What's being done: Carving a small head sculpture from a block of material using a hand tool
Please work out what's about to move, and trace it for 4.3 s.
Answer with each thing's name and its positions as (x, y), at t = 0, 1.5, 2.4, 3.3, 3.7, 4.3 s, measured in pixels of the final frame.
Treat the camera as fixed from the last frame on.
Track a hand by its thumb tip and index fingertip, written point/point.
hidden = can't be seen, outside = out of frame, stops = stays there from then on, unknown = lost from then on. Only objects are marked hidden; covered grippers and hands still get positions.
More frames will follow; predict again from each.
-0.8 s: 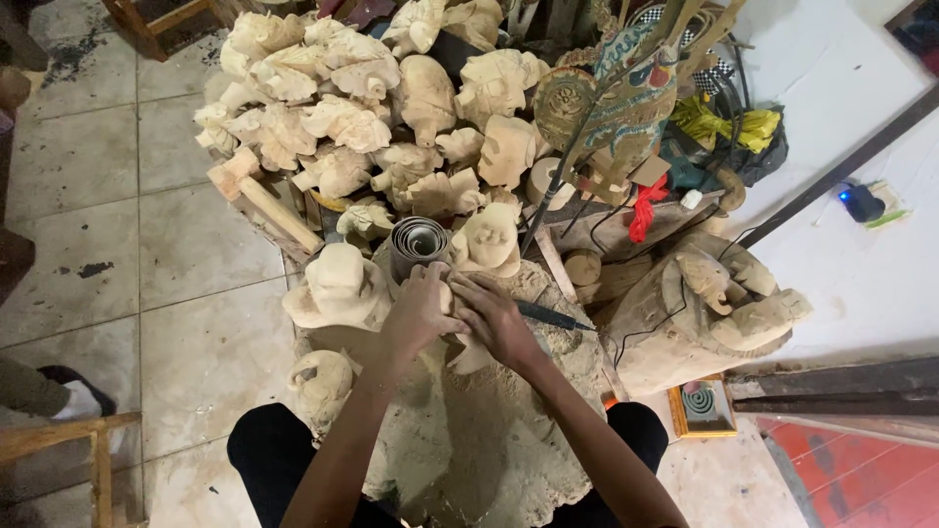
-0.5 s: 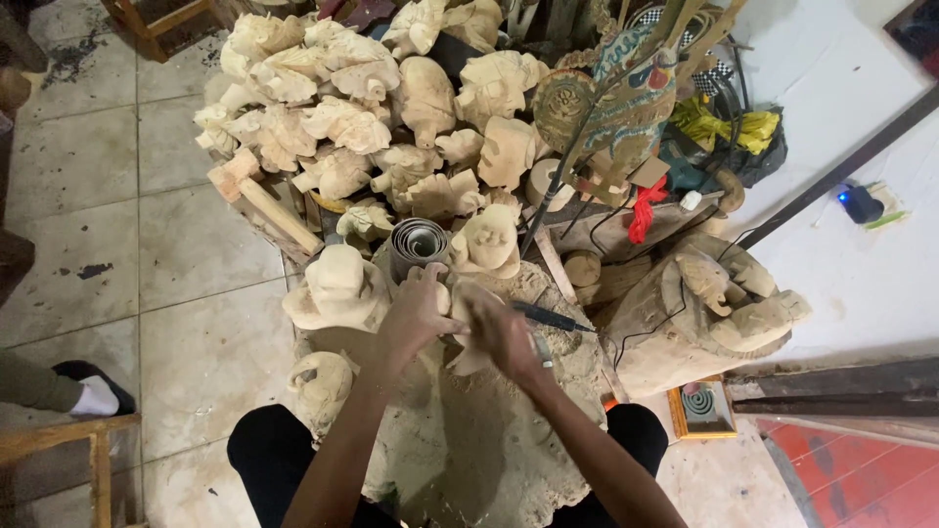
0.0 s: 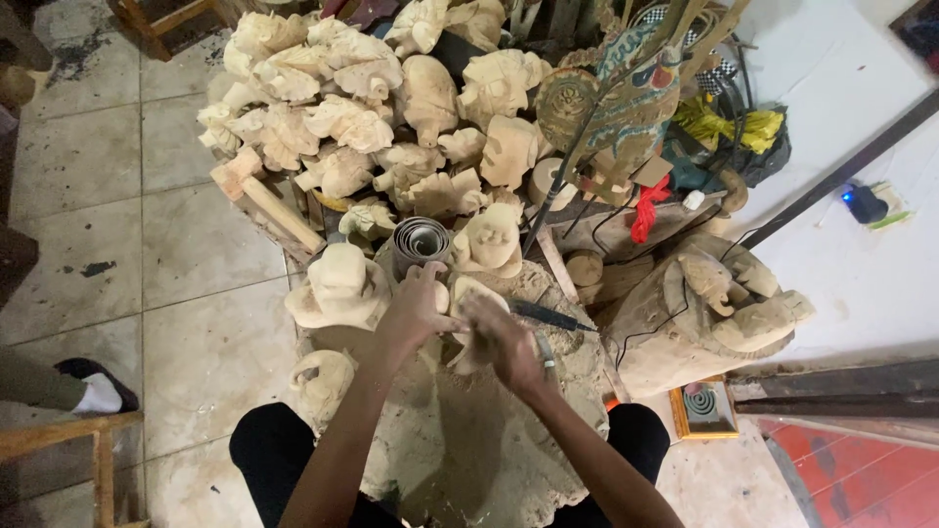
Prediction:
small carved wooden head: (459, 312) (463, 314) (468, 309) (477, 302) stops
left hand: (471, 330)/(446, 272) (470, 331)/(446, 274) (486, 320)/(460, 266) (503, 318)/(463, 258) (499, 319)/(458, 248) (497, 322)/(469, 257)
right hand: (473, 323)/(457, 309) (472, 332)/(465, 315) (494, 292)/(479, 274) (476, 314)/(463, 299) (509, 283)/(495, 271) (507, 299)/(497, 283)

